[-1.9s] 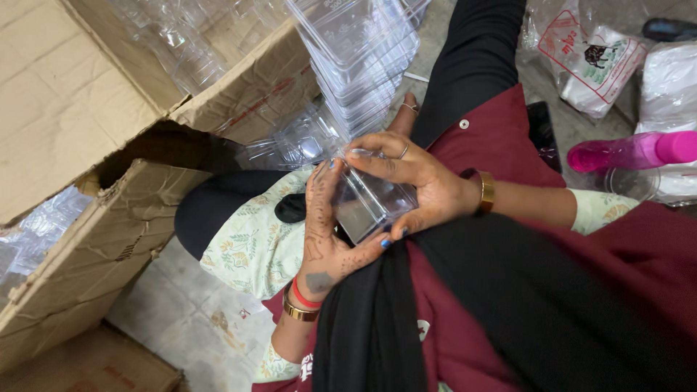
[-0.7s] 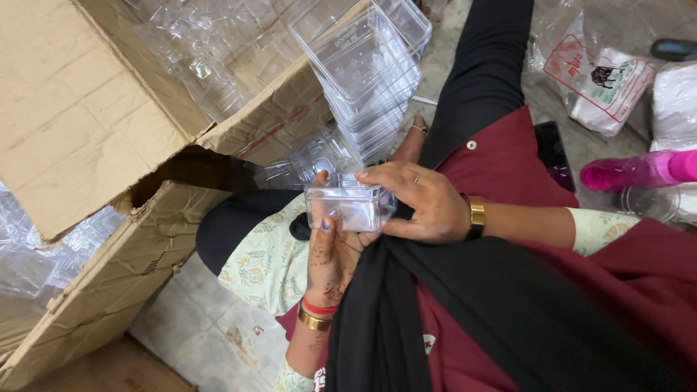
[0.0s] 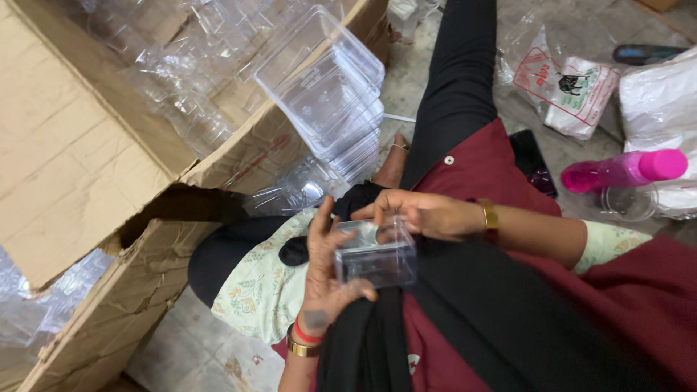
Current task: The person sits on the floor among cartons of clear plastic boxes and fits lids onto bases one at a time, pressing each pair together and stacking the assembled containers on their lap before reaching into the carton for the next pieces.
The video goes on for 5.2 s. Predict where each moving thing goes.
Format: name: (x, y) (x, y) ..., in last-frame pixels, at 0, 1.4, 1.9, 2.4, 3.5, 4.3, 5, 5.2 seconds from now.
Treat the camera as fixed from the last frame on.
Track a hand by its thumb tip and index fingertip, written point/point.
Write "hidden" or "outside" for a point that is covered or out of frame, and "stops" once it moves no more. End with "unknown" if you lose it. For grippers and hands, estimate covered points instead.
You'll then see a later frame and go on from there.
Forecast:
small clear plastic box with lid: (375, 254) (375, 138) (373, 139) (374, 137) hidden hidden hidden hidden
small clear plastic box: hidden hidden hidden (213, 88) (134, 92) (383, 203) (379, 215) (382, 218)
small clear plastic lid: hidden hidden hidden hidden hidden (305, 195) (340, 225) (355, 224)
left hand: (376, 298)/(352, 232) (226, 122)/(204, 109) (258, 124)/(246, 113) (234, 104)/(236, 100) (104, 88)/(81, 82) (311, 196)/(299, 196) (355, 248)/(331, 197) (380, 269)/(342, 195)
right hand: (404, 226)/(370, 219) (385, 136)/(389, 119) (384, 139)/(389, 117) (383, 139)/(389, 115) (390, 111)/(391, 93) (403, 236)/(373, 168) (405, 269)/(383, 182) (410, 267)/(384, 180)

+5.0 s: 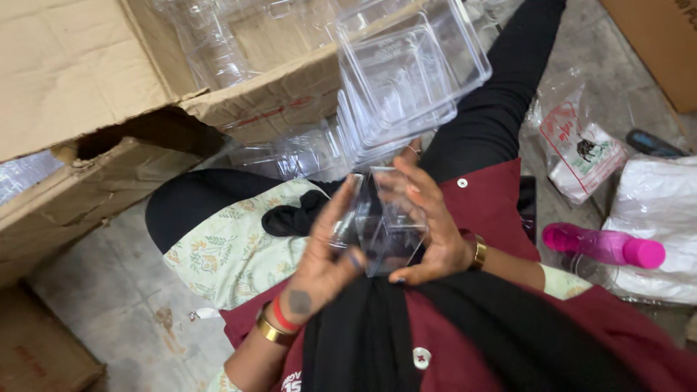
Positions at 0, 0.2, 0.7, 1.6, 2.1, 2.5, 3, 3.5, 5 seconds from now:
small clear plastic box: (392, 221) (395, 225) (375, 226) (357, 208) (372, 230) (469, 126) hidden hidden hidden
small clear plastic lid: (348, 218) (364, 222) (355, 228) (338, 186) (370, 208) (467, 123) hidden hidden hidden
left hand: (359, 247)/(346, 184) (376, 276)/(359, 187) (363, 260)/(342, 183) (333, 215)/(320, 169) (363, 231)/(356, 203) (311, 168)/(295, 137) (317, 164)/(313, 137) (326, 175)/(329, 150) outside
right hand: (395, 280)/(411, 191) (402, 281)/(414, 190) (388, 273)/(387, 195) (359, 246)/(373, 183) (398, 251)/(393, 186) (488, 126)/(503, 104) (415, 110)/(416, 95) (410, 105)/(412, 95) (369, 260)/(328, 243)

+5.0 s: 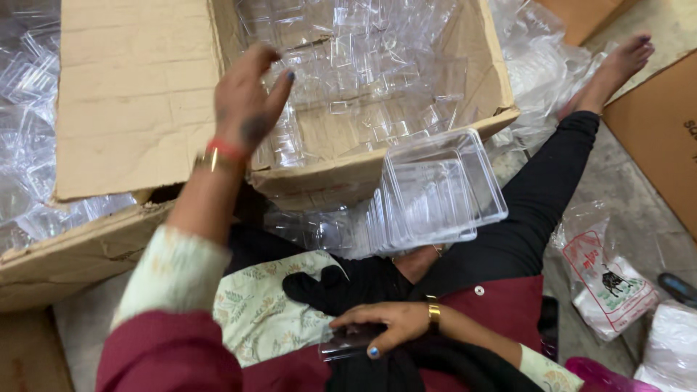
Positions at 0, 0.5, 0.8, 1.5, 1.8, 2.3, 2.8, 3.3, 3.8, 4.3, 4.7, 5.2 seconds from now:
small clear plastic box: hidden hidden hidden hidden hidden (311, 102) (243, 93) (331, 307) (335, 314) (340, 302) (336, 314) (351, 312)
small clear plastic lid: (348, 343) (360, 322) (356, 324) (360, 316) (359, 317) (364, 319) (369, 315) (369, 315) (367, 319) (360, 304) (341, 316) (360, 313)
left hand: (290, 73)/(276, 58) (316, 146)/(321, 137) (324, 173)/(308, 164) (334, 116)/(344, 91) (321, 135)/(329, 130) (321, 149)/(328, 112) (256, 127)/(221, 81) (331, 360)/(320, 278) (339, 370)/(327, 286) (340, 355)/(309, 262) (330, 345)/(313, 277) (328, 337)/(315, 267)
right hand: (373, 356)/(335, 325) (393, 317)/(352, 304) (393, 321)/(351, 309) (394, 314)/(351, 301) (393, 317)/(350, 305) (393, 319)/(350, 308) (392, 335)/(354, 307) (385, 369)/(365, 294) (379, 378)/(364, 308) (355, 364)/(353, 307) (365, 337)/(366, 277) (367, 358)/(379, 282)

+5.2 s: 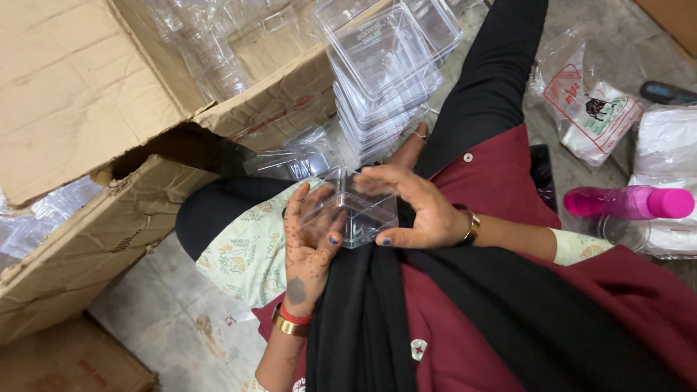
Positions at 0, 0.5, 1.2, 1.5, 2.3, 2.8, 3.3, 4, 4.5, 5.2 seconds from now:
small clear plastic box: (351, 209) (352, 199) (360, 215) (358, 210) (329, 181) (334, 190) (358, 212) hidden hidden (423, 112)
small clear plastic lid: (359, 207) (347, 200) (348, 220) (347, 215) (326, 179) (331, 188) (349, 198) hidden hidden (422, 108)
left hand: (337, 236)/(304, 184) (368, 233)/(316, 191) (364, 252)/(322, 187) (369, 244)/(317, 185) (292, 181)/(310, 170) (298, 191)/(317, 175) (337, 206)/(328, 182) (318, 157)/(304, 132) (311, 153)/(305, 138) (281, 151)/(276, 139)
right hand: (379, 241)/(367, 172) (374, 241)/(365, 165) (384, 243)/(360, 171) (381, 237)/(359, 167) (383, 235)/(347, 241) (357, 219)/(347, 167) (370, 213)/(358, 172) (420, 84)/(418, 78) (417, 95)/(416, 88) (432, 101)/(428, 94)

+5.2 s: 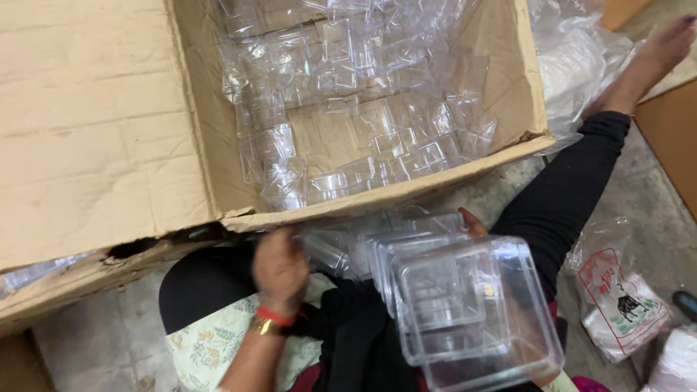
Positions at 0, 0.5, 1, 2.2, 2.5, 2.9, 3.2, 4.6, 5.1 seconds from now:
small clear plastic box: (449, 226) (431, 243) (434, 250) (435, 251) (434, 245) hidden hidden hidden hidden
small clear plastic lid: (449, 222) (432, 238) (434, 246) (435, 247) (434, 241) hidden hidden hidden hidden
small clear plastic box: hidden hidden hidden (355, 81) (315, 42) (99, 159) outside (347, 334) (348, 344)
left hand: (296, 241)/(295, 227) (344, 76)/(344, 87) (363, 93)/(368, 135) (325, 53)/(343, 68) (290, 12)/(308, 18) (43, 177)/(105, 137) (153, 338)/(225, 380) (338, 376)/(318, 317) (332, 364)/(314, 303)
right hand: (461, 223)/(459, 210) (449, 229)/(444, 215) (452, 235)/(445, 221) (454, 233)/(444, 221) (453, 236)/(445, 221) (526, 259)/(534, 228) outside (362, 357)/(360, 278) (359, 362)/(355, 283)

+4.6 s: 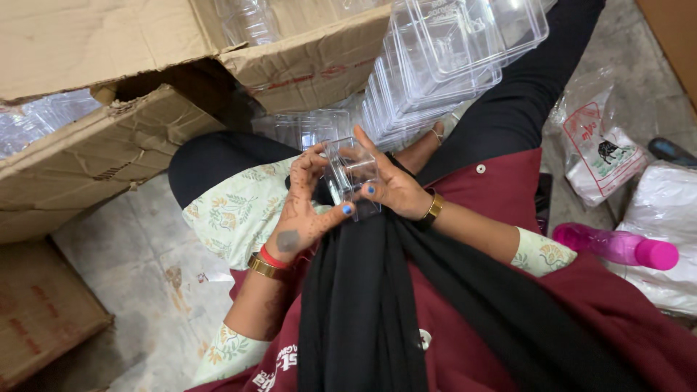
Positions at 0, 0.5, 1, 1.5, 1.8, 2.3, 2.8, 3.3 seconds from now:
small clear plastic box: (353, 174) (355, 182) (355, 182) (334, 167) (302, 144) (335, 165) (344, 185) (476, 102)
small clear plastic lid: (339, 179) (340, 185) (340, 183) (324, 154) (296, 137) (325, 157) (341, 179) (482, 99)
left hand: (349, 207)/(325, 159) (342, 197)/(319, 152) (346, 198)/(324, 148) (316, 165)/(308, 140) (276, 140)/(289, 135) (306, 160)/(317, 156) (306, 176)/(318, 158) (291, 145)/(310, 133)
right hand: (369, 189)/(359, 131) (366, 190)/(356, 133) (363, 190)/(351, 135) (345, 202)/(344, 139) (359, 213)/(337, 217) (345, 193)/(349, 147) (356, 210)/(358, 151) (484, 116)/(501, 110)

